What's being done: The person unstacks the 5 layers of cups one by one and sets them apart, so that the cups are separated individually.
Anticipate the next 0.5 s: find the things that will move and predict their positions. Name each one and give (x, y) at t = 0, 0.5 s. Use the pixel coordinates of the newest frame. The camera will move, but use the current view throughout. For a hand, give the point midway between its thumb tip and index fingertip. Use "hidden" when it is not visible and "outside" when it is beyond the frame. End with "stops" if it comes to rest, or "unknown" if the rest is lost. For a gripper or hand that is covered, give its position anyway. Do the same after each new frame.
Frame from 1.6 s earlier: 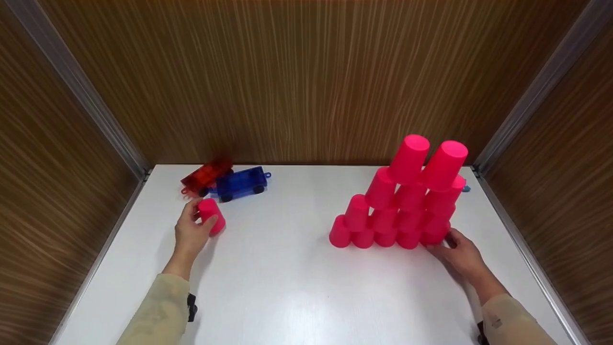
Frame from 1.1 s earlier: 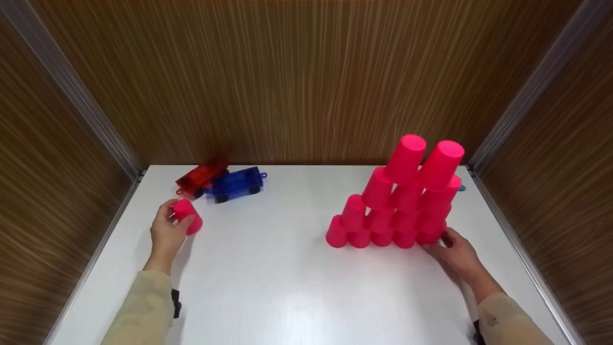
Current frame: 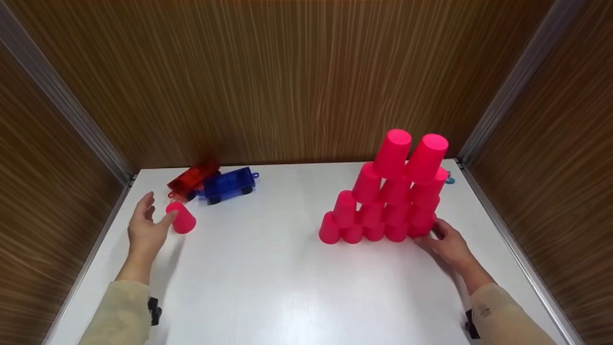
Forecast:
left hand: (170, 198) (188, 178)

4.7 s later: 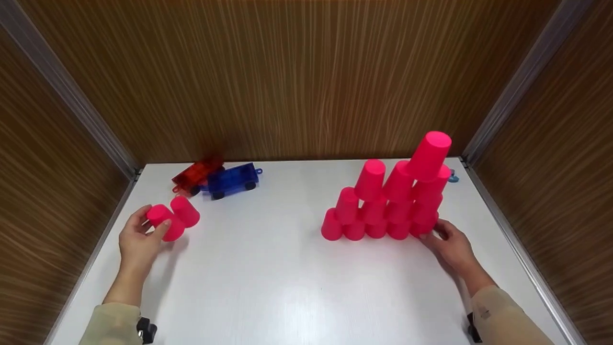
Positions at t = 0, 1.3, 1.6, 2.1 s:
pink plastic cup: (166, 221) (173, 232) (172, 231) (181, 238)
left hand: (165, 211) (173, 223) (173, 219) (208, 169)

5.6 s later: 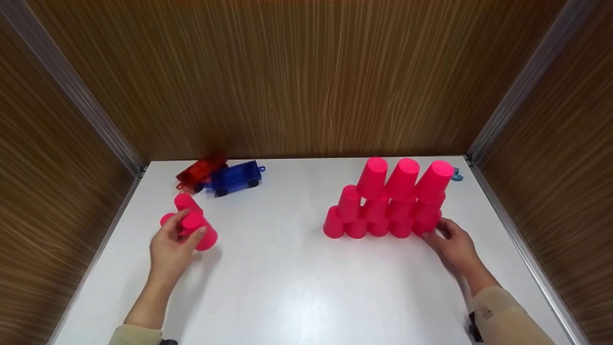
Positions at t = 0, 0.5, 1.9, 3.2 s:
pink plastic cup: (200, 231) (172, 240) (161, 252) (157, 246)
left hand: (202, 215) (172, 224) (161, 239) (250, 163)

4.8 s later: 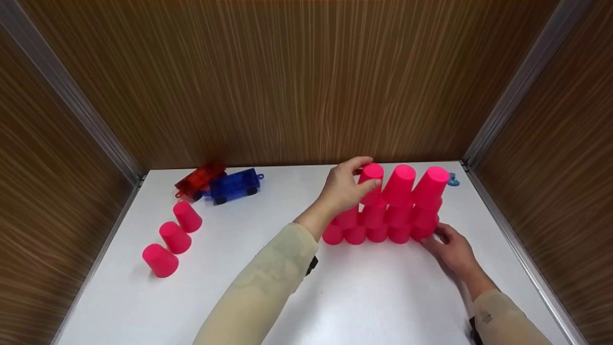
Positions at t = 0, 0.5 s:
pink plastic cup: (371, 183) (334, 167)
left hand: (381, 168) (341, 152)

